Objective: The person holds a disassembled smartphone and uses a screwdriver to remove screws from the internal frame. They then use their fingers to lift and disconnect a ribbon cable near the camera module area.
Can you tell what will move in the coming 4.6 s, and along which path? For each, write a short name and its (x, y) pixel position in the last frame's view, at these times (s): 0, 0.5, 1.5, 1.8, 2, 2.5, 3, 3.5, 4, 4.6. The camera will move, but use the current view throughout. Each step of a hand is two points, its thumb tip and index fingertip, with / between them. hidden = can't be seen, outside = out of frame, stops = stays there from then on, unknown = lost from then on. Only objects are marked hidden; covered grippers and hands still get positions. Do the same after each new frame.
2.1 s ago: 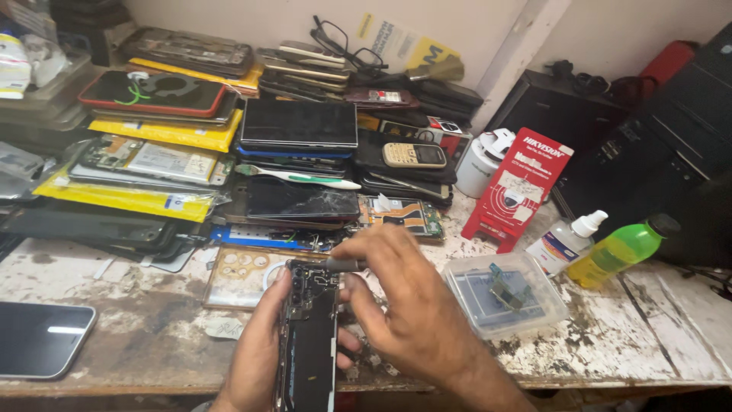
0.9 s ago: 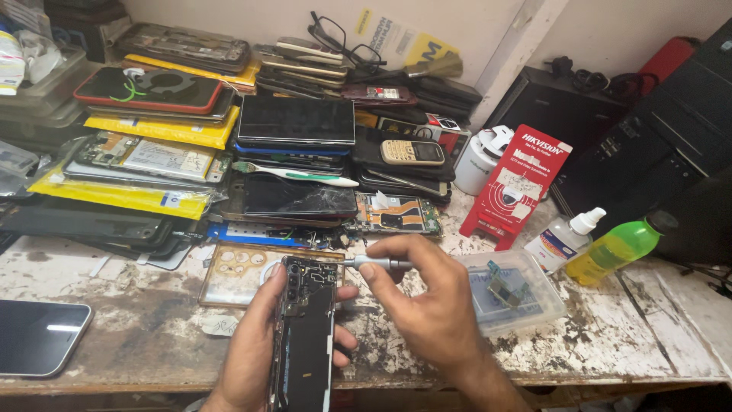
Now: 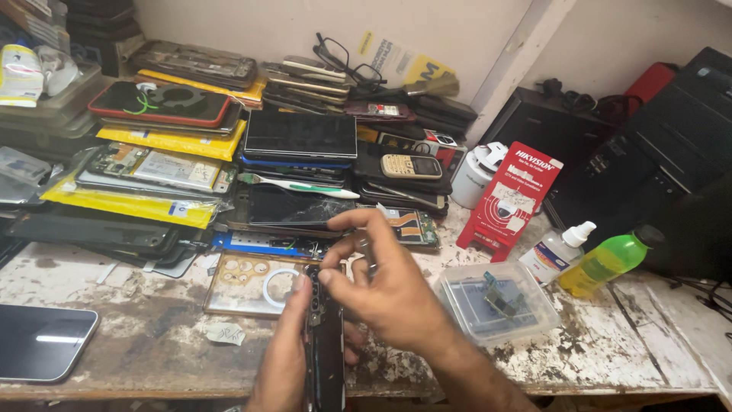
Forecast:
disassembled smartphone: (325, 341) (336, 346) (286, 353) (287, 353) (286, 354) (314, 348) (321, 348) (323, 348) (316, 353) (320, 355)
silver precision screwdriver: (368, 252) (376, 244) (349, 266) (353, 265) (366, 261) (425, 269) (351, 287) (347, 284) (338, 278) (361, 269)
black internal cover with charging coil sheet: (328, 330) (315, 332) (288, 339) (290, 339) (289, 341) (317, 335) (324, 335) stops
left hand: (297, 281)/(351, 301) (317, 286)/(327, 258) (237, 292)/(310, 288) (239, 294)/(314, 290) (242, 297)/(315, 292) (267, 283)/(330, 252) (276, 281)/(331, 253) (280, 284)/(334, 256) (281, 274)/(346, 268) (282, 280)/(334, 258)
right hand: (331, 273)/(338, 227) (336, 269)/(346, 234) (344, 288)/(346, 267) (344, 282)/(344, 268) (349, 272)/(354, 262) (422, 225)/(404, 224) (344, 303)/(357, 270) (341, 302)/(347, 273) (340, 288)/(330, 264) (344, 267)/(341, 234)

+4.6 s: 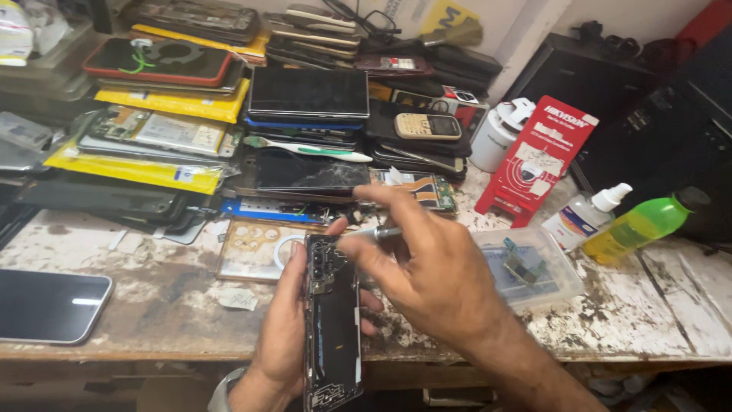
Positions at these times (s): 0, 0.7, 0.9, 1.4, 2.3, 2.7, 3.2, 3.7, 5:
silver precision screwdriver: (373, 235) (354, 241) (385, 233) (391, 256) (398, 265) (404, 260) (415, 253) (429, 243) (429, 243)
black internal cover with charging coil sheet: (337, 304) (334, 303) (324, 303) (327, 300) (330, 319) (335, 319) (338, 319) (340, 321) (345, 318)
left hand: (294, 247)/(346, 224) (293, 247)/(344, 226) (275, 248)/(353, 245) (284, 244)/(361, 254) (282, 259)/(368, 264) (293, 265)/(347, 273) (300, 261)/(355, 274) (309, 260)/(369, 282) (309, 255)/(375, 286)
right hand: (355, 233)/(352, 198) (366, 253)/(357, 236) (400, 244)/(391, 230) (398, 266)/(394, 255) (400, 273)/(409, 270) (361, 312)/(352, 278) (361, 319)/(342, 285) (360, 318)/(349, 287) (372, 294)/(367, 273)

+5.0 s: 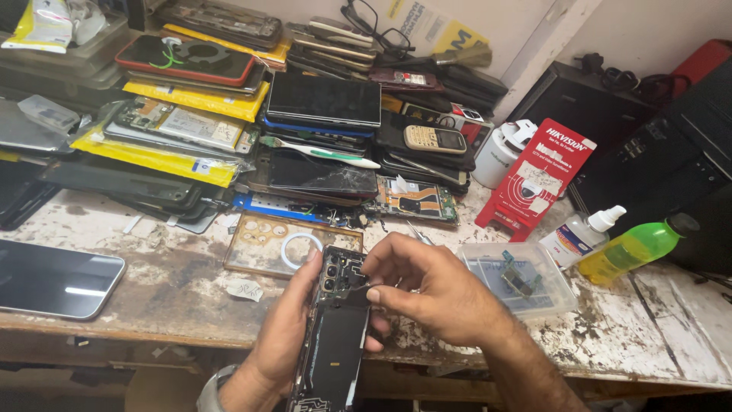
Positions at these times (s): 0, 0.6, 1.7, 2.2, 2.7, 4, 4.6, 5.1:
left hand: (311, 254)/(373, 289) (310, 258)/(368, 288) (304, 266)/(351, 285) (301, 269)/(346, 280) (299, 267)/(345, 282) (294, 275)/(341, 279) (292, 277)/(337, 278) (296, 275)/(335, 275)
right hand: (371, 295)/(367, 275) (374, 300)/(370, 270) (368, 302)/(366, 272) (369, 302)/(365, 275) (364, 306)/(363, 275) (385, 314)/(375, 275) (385, 303)/(376, 267) (364, 310)/(366, 269)

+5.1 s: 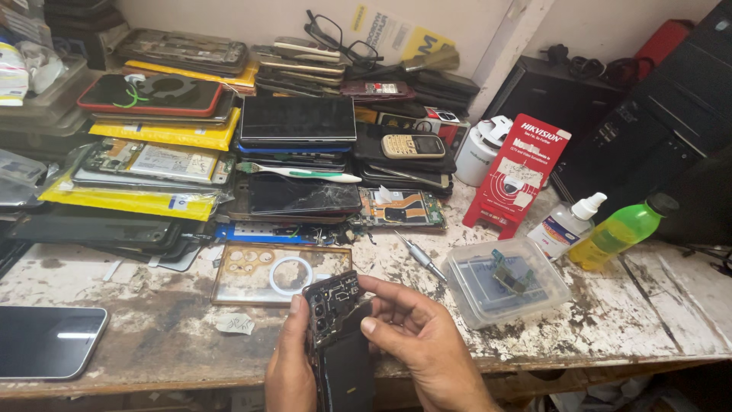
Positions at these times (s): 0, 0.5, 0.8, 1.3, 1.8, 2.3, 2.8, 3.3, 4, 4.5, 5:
black internal cover with charging coil sheet: (345, 340) (349, 340) (351, 345) (351, 342) (349, 347) (336, 348) (345, 352) (345, 353) (357, 350) (354, 342) (354, 342)
left hand: (292, 300)/(332, 294) (298, 301)/(338, 294) (299, 302)/(343, 298) (301, 292)/(361, 301) (338, 315)/(362, 297) (320, 298)/(358, 306) (294, 279)/(359, 281) (301, 276)/(368, 283) (313, 273)/(380, 284) (310, 270)/(376, 283) (308, 267)/(377, 278)
right hand: (365, 327)/(362, 284) (374, 312)/(375, 286) (372, 307)/(371, 285) (378, 306)/(378, 286) (372, 307)/(368, 281) (335, 333)/(339, 314) (331, 334)/(337, 314) (336, 338)/(344, 315) (352, 332)/(357, 311) (352, 326)/(349, 310) (347, 324)/(351, 305)

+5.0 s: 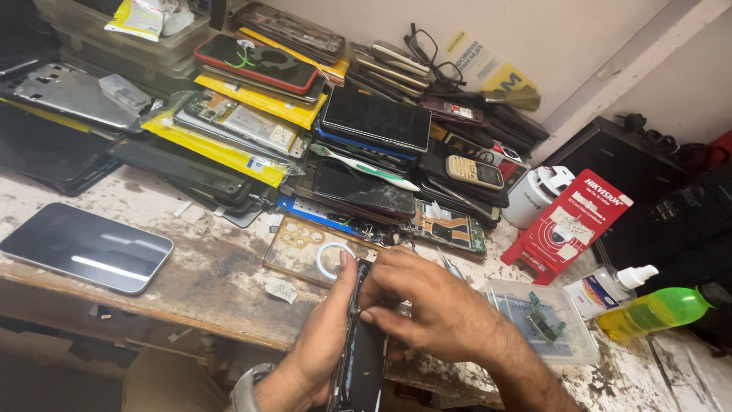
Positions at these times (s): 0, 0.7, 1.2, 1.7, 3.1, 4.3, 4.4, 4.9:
disassembled smartphone: (360, 341) (359, 338) (359, 340) (363, 342) (374, 348) (359, 334) (361, 334) (326, 344)
black internal cover with charging coil sheet: (367, 340) (369, 335) (371, 337) (373, 341) (380, 355) (377, 315) (377, 316) (403, 264)
left hand: (343, 256)/(401, 287) (342, 255)/(394, 284) (344, 254)/(396, 283) (346, 264)/(397, 291) (357, 275)/(396, 290) (321, 257)/(385, 287) (324, 258)/(385, 290) (281, 267)/(348, 280)
right hand: (368, 320)/(375, 303) (376, 320)/(365, 304) (374, 321)/(370, 304) (374, 325)/(376, 309) (388, 338)/(385, 321) (375, 293)/(378, 271) (374, 294)/(380, 274) (421, 240)/(428, 222)

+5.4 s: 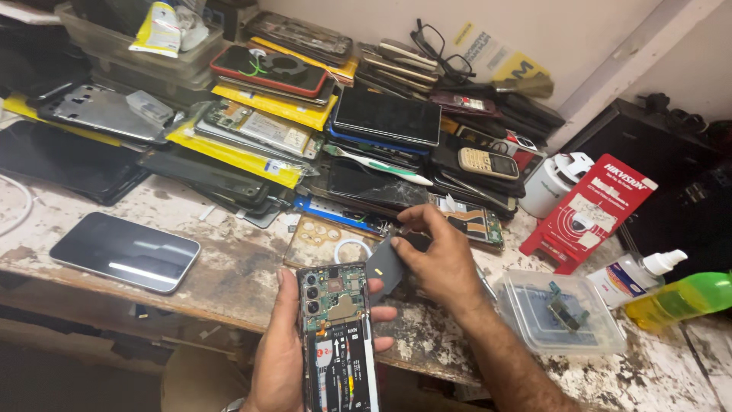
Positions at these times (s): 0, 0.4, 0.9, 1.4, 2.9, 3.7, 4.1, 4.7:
disassembled smartphone: (337, 341) (345, 342) (363, 332) stops
left hand: (280, 273)/(360, 265) (288, 273)/(371, 272) (310, 264)/(392, 268) (362, 301)/(378, 274) (340, 266)/(394, 301) (345, 266)/(395, 310) (347, 268)/(397, 309) (336, 260)/(397, 280)
right hand: (395, 242)/(403, 221) (437, 280)/(438, 261) (393, 378)/(393, 347) (400, 360)/(397, 336) (397, 303)/(403, 291) (398, 304)/(403, 289) (399, 303)/(404, 291) (424, 290)/(412, 282)

